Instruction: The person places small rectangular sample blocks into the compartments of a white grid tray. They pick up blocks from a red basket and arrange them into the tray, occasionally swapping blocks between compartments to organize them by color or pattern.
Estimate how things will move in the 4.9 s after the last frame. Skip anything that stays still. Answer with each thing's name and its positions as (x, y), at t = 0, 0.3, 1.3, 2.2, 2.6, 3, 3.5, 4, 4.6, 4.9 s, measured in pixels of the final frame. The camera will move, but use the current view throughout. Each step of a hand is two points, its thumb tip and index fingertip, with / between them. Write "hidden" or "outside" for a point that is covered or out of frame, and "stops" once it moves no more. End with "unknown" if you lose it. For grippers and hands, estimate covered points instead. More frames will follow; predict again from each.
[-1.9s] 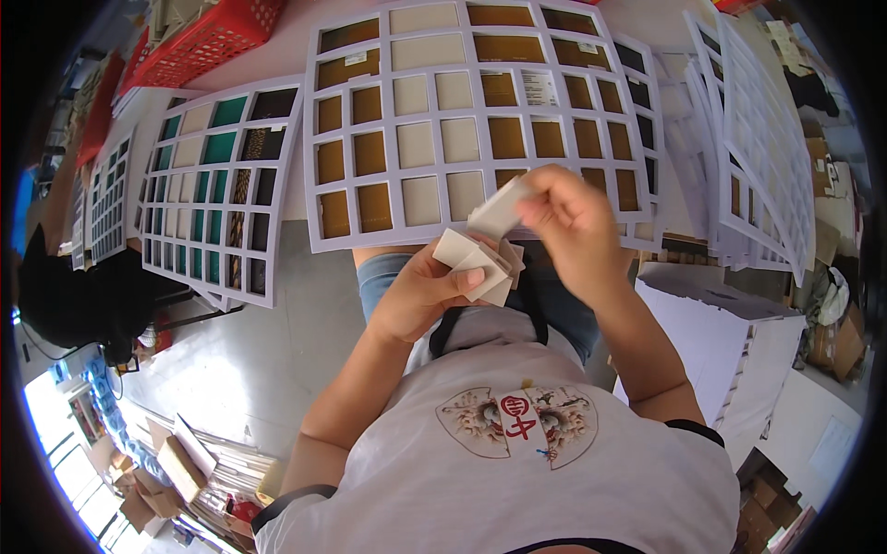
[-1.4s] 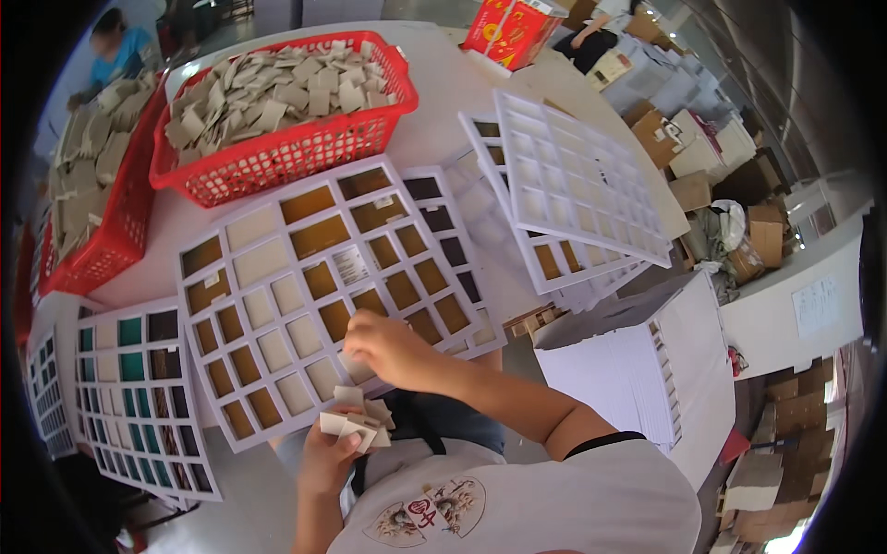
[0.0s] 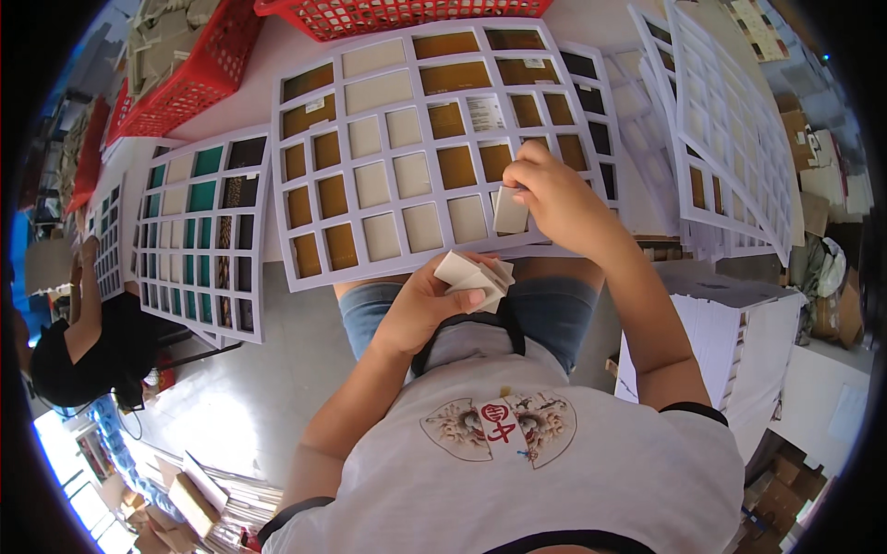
bunch of beige tiles: (474, 278) (472, 279) (533, 292) (201, 304) (225, 341) (220, 336) (222, 388) (372, 293) (401, 313) (387, 298)
white grid tray with green cells: (198, 233) (198, 233) (198, 233) (198, 233) (198, 233) (198, 233) (255, 192) (455, 134) (442, 145) (442, 145)
beige tile: (510, 211) (536, 204) (536, 204) (536, 204) (536, 204) (536, 204) (536, 204) hidden hidden hidden
beige tile: hidden (499, 196) (552, 249) (607, 189) (509, 236) (509, 236) (509, 236) hidden hidden hidden
beige tile: hidden hidden hidden hidden hidden hidden hidden hidden (422, 277) (409, 206)
left hand: (484, 296)/(489, 264) (483, 297)/(489, 264) (543, 299)/(548, 270) (191, 303)/(191, 290) (203, 343)/(211, 331) (195, 347)/(205, 324) (199, 407)/(210, 349) (338, 302)/(372, 260) (379, 313)/(402, 292) (360, 297)/(386, 276)
right hand: (518, 192)/(517, 184) (526, 179)/(524, 171) (540, 253)/(541, 235) (588, 196)/(588, 176) (584, 225)/(582, 186) (310, 275)/(317, 236) (324, 188)/(314, 135) (630, 188)/(630, 159) (435, 283)/(407, 251) (420, 209)/(416, 188)

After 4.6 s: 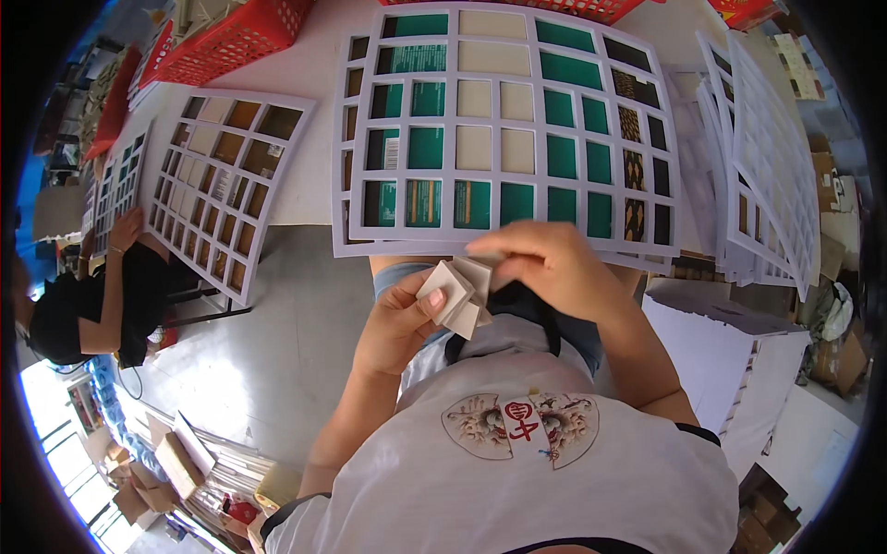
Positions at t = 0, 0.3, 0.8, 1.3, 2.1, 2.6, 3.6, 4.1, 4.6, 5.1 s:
bunch of beige tiles: (456, 294) (443, 277) (449, 272) (482, 278) (482, 271) (497, 272) (520, 270) (539, 242) (571, 261) (586, 242)
beige tile: (485, 259) (478, 185) (470, 212) stops
beige tile: hidden hidden hidden (528, 191) (513, 214) stops
beige tile: hidden hidden hidden hidden hidden (544, 240) (560, 217) stops
beige tile: hidden hidden hidden hidden hidden hidden (551, 276) (600, 218) stops
beige tile: hidden hidden hidden hidden hidden hidden hidden hidden (588, 268) (640, 218)
left hand: (434, 291)/(457, 273) (417, 272)/(442, 254) (431, 269)/(451, 246) (480, 274)/(489, 257) (471, 262)/(484, 244) (483, 261)/(502, 244) (513, 260)/(516, 245) (543, 238)/(533, 199) (570, 258)/(571, 222) (592, 240)/(586, 213)
right hand: (499, 267)/(477, 230) (490, 191)/(489, 168) (494, 242)/(483, 217) (549, 182)/(538, 171) (529, 225)/(514, 201) (571, 244)/(563, 224) (568, 275)/(568, 246) (606, 204)/(604, 195) (600, 270)/(604, 245) (653, 221)/(654, 207)

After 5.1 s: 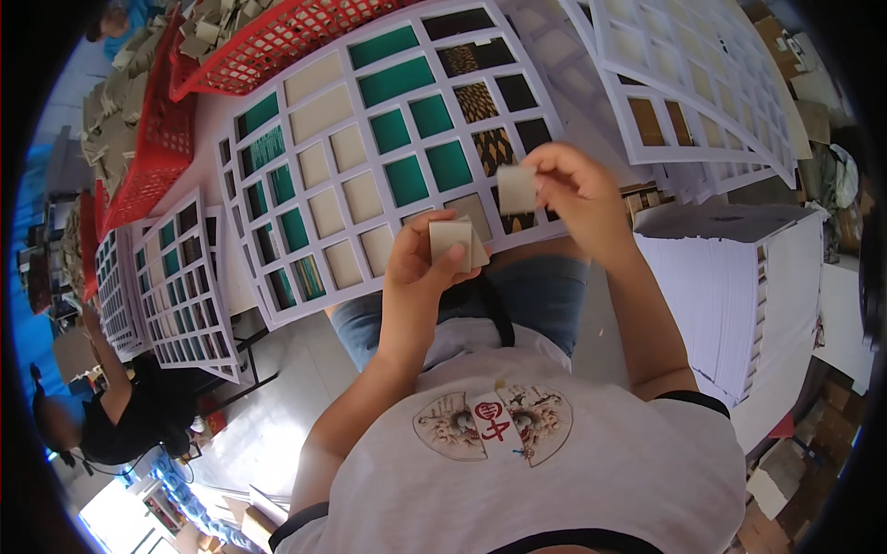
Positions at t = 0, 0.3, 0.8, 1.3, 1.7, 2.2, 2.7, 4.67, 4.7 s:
bunch of beige tiles: (456, 245) (458, 241) (462, 251) (263, 291) (206, 373) (227, 378) (244, 382) hidden hidden
white grid tray with green cells: (176, 288) (176, 288) (176, 288) (176, 288) (176, 288) (176, 288) (191, 288) (368, 147) (369, 146)
beige tile: hidden hidden (497, 251) (557, 173) (552, 196) (555, 201) (559, 208) hidden hidden
left hand: (457, 243)/(451, 214) (461, 243)/(452, 213) (466, 247)/(454, 223) (278, 287)/(270, 268) (203, 357)/(212, 352) (230, 366)/(233, 376) (244, 366)/(246, 371) outside outside
right hand: (536, 185)/(529, 170) (536, 192)/(526, 185) (505, 245)/(497, 217) (570, 170)/(564, 154) (571, 194)/(566, 175) (469, 202)/(457, 175) (235, 300)/(233, 253) (525, 130)/(519, 92) (526, 131)/(521, 93)

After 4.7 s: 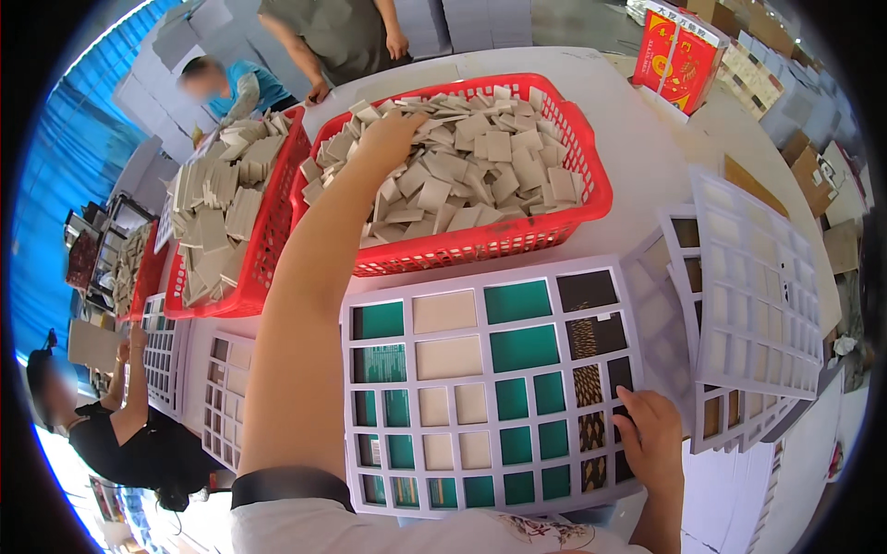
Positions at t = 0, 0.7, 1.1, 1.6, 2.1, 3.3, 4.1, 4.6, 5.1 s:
large bunch of beige tiles: hidden (458, 212) (452, 360) (360, 525) (423, 542) outside (425, 544) (429, 547) outside
beige tile: hidden hidden hidden hidden hidden (476, 518) (484, 479) (475, 488) (480, 492)
left hand: (405, 142)/(427, 111) (436, 177)/(457, 170) (452, 366)/(474, 316) (364, 531)/(369, 482) (428, 546)/(439, 509) outside/(460, 509) (422, 549)/(438, 504) (432, 550)/(451, 513) outside/(525, 539)
right hand: (620, 420)/(626, 392) (603, 296)/(597, 262) (509, 297)/(495, 298) (462, 476)/(460, 467) (466, 496)/(460, 485) (497, 508)/(481, 498) (495, 463)/(478, 466) (496, 508)/(476, 498) (508, 509)/(502, 503)

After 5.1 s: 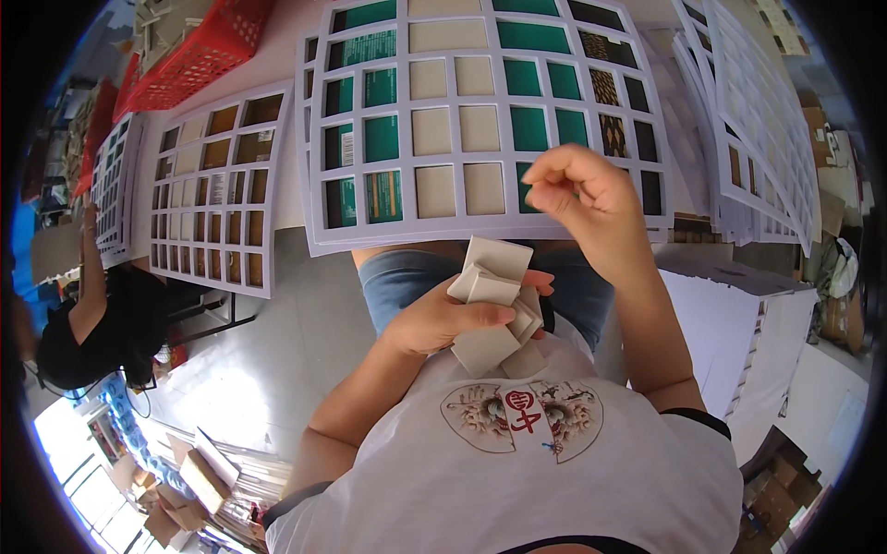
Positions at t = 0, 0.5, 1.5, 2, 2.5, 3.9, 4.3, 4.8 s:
large bunch of beige tiles: (496, 305) (502, 299) (532, 296) (534, 291) (589, 268) (552, 255) (549, 272) (544, 348)
beige tile: hidden hidden (580, 140) (584, 142) (637, 114) (640, 189) stops
beige tile: hidden hidden hidden hidden hidden (590, 269) (669, 188) (647, 192)
left hand: (515, 321)/(541, 280) (519, 294)/(546, 257) (546, 275)/(563, 257) (548, 269)/(562, 246) (594, 261)/(620, 215) (562, 243)/(565, 194) (557, 258)/(563, 213) (541, 380)/(580, 329)
right hand: (528, 202)/(520, 189) (548, 164)/(549, 158) (595, 169)/(600, 162) (593, 188)/(595, 171) (633, 116)/(635, 107) (604, 246)/(607, 211) (680, 195)/(676, 181) (651, 198)/(646, 178)

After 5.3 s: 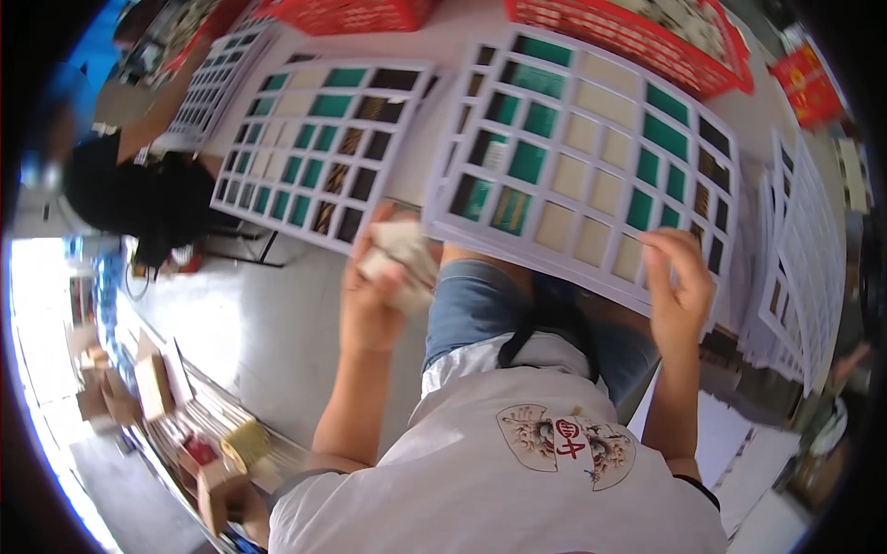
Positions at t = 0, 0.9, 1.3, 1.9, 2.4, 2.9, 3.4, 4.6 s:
large bunch of beige tiles: (399, 263) (309, 297) (508, 285) (526, 309) (514, 296) (532, 305) (552, 306) (570, 307)
white grid tray with green cells: (313, 145) (476, 127) (615, 170) stops
beige tile: hidden hidden hidden (564, 296) (561, 217) (561, 224) stops
beige tile: hidden hidden hidden hidden (530, 276) (558, 274) (607, 225) (603, 242)
left hand: (396, 275)/(389, 212) (285, 307)/(293, 255) (504, 288)/(507, 247) (520, 306)/(526, 268) (514, 297)/(522, 263) (543, 299)/(544, 258) (561, 313)/(566, 277) (583, 317)/(584, 272)
right hand: (645, 256)/(642, 242) (679, 229)/(658, 187) (723, 295)/(734, 286) (579, 293)/(577, 271) (578, 213)/(576, 199) (576, 293)/(575, 265) (622, 219)/(612, 201) (626, 282)/(628, 275)

